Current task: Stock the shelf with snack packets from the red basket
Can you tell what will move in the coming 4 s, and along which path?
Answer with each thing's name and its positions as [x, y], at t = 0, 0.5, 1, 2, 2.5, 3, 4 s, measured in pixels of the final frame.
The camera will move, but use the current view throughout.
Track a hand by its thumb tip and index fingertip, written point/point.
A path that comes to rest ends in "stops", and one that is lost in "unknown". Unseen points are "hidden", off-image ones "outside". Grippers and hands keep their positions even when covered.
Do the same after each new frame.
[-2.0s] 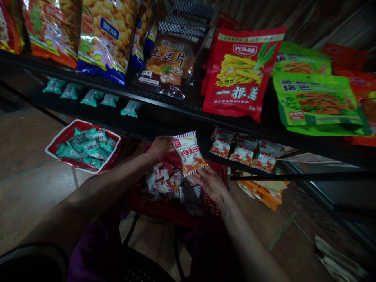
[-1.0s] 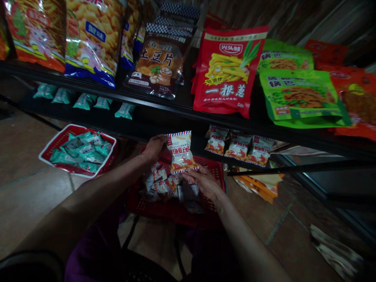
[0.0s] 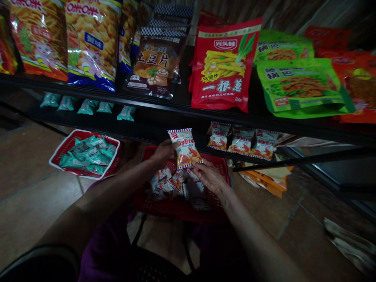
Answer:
left hand: [180, 142]/[179, 143] [186, 146]/[183, 147] [184, 148]/[181, 150] [183, 149]/[180, 143] [186, 148]/[181, 143] [176, 140]/[176, 144] [171, 136]/[174, 141]
right hand: [191, 163]/[194, 162] [191, 162]/[195, 161] [187, 164]/[191, 166] [196, 158]/[199, 162] [191, 164]/[192, 168] [182, 172]/[180, 174] [187, 164]/[194, 164]

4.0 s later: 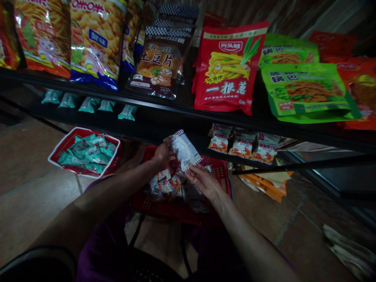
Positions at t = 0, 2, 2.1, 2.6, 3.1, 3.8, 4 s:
right hand: [188, 166]/[195, 166] [187, 166]/[190, 164] [186, 166]/[189, 165] [193, 162]/[194, 162] [200, 158]/[202, 164] [201, 159]/[207, 162] [203, 158]/[206, 160]

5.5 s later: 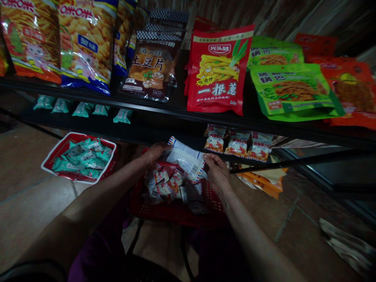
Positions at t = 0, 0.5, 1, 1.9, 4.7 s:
white and orange snack packet with striped edges: [186, 158] [181, 156] [183, 156] [189, 152] [191, 116]
left hand: [172, 147]/[172, 149] [170, 146]/[169, 148] [168, 143]/[171, 149] [181, 162]/[180, 157] [186, 125]/[190, 120]
right hand: [204, 156]/[207, 157] [193, 164]/[192, 152] [187, 167]/[189, 153] [195, 158]/[195, 159] [196, 132]/[198, 131]

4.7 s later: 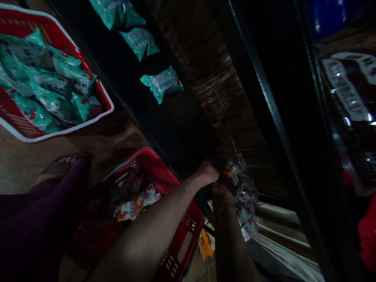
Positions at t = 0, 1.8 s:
white and orange snack packet with striped edges: [231, 162] [222, 162]
left hand: [222, 170]/[231, 168] [211, 172]/[214, 169]

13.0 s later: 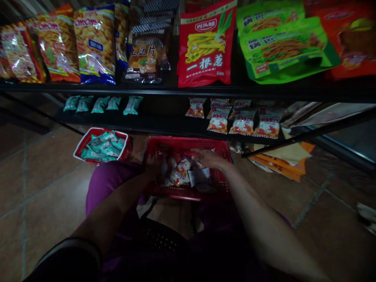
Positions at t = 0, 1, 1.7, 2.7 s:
white and orange snack packet with striped edges: hidden [186, 143] [181, 145] [178, 145]
right hand: [193, 157]/[192, 150] [196, 140]/[199, 141] [195, 144]/[197, 143] [191, 150]/[197, 151]

